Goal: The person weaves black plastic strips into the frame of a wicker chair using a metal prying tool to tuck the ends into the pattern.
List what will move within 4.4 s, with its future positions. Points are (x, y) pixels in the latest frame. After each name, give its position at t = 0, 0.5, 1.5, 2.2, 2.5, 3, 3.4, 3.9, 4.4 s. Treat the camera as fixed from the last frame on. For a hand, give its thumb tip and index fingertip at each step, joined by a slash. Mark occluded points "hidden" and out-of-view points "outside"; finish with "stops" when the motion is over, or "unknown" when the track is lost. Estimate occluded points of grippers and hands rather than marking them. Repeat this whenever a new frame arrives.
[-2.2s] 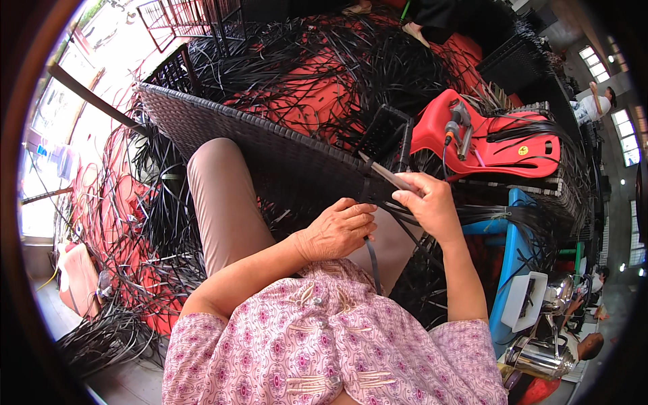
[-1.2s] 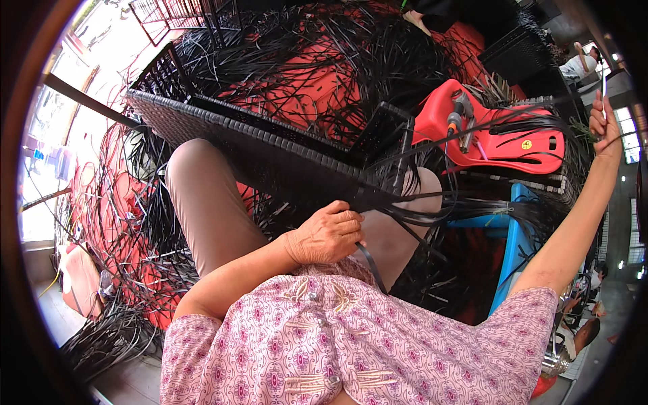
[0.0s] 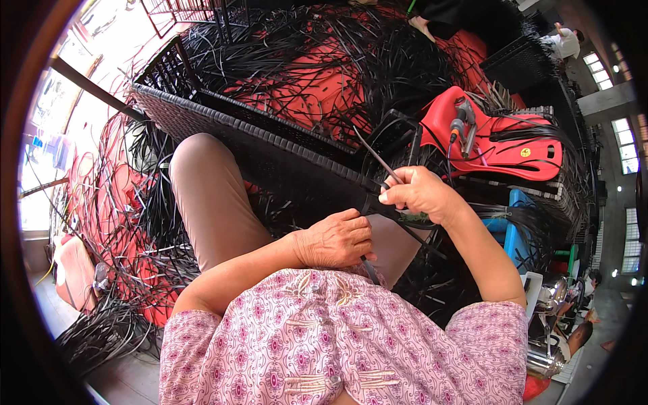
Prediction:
black wicker chair frame: (275, 150) (275, 145) (277, 140) (270, 157) (269, 165) (274, 161) (272, 162) (268, 158) (279, 156)
metal prying tool: (381, 162) (477, 242) (406, 113) (374, 177) (387, 211) (593, 240) (492, 180) (372, 135) (372, 207)
long black plastic strip: (383, 188) (423, 212) (392, 145) (360, 208) (373, 237) (481, 233) (471, 262) (382, 155) (381, 146)
left hand: (367, 259)/(366, 247) (363, 252)/(379, 236) (372, 161)/(356, 155) (346, 152)/(348, 157) (348, 172)/(350, 174) (358, 210)/(361, 202) (357, 199)/(352, 193) (350, 191)/(346, 189) (342, 185)/(350, 172)
right hand: (381, 198)/(390, 193) (488, 272)/(488, 249) (416, 158)/(416, 154) (363, 216)/(368, 209) (397, 268)/(389, 264) (556, 289)/(555, 227) unknown

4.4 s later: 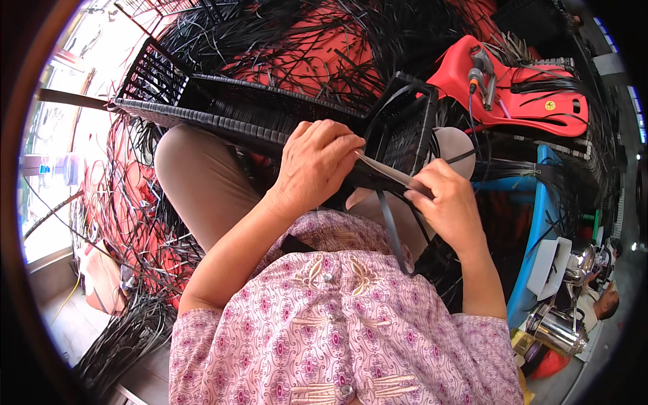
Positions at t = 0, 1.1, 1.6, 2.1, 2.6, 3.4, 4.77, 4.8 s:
black wicker chair frame: (273, 126) (267, 127) (265, 130) (269, 124) (270, 125) (272, 125) (257, 114) (257, 114)
metal prying tool: (389, 172) (349, 119) (344, 124) (347, 114) (365, 88) (388, 185) (386, 173) (385, 174)
long black plastic strip: (393, 101) (382, 132) (371, 145) (373, 137) (381, 128) (403, 116) stops
left hand: (351, 149)/(358, 133) (342, 177)/(350, 164) (342, 177)/(349, 166) (349, 177)/(351, 163) (351, 174)/(353, 164) (344, 170)/(345, 165) (348, 167)/(348, 164) (347, 165)/(348, 163)
right hand: (416, 198)/(422, 187) (370, 149)/(355, 147) (369, 153)/(360, 153) (365, 151)/(352, 150) (370, 124)/(369, 117) (414, 214)/(408, 198) (399, 205)/(400, 195) (398, 204)/(399, 194)

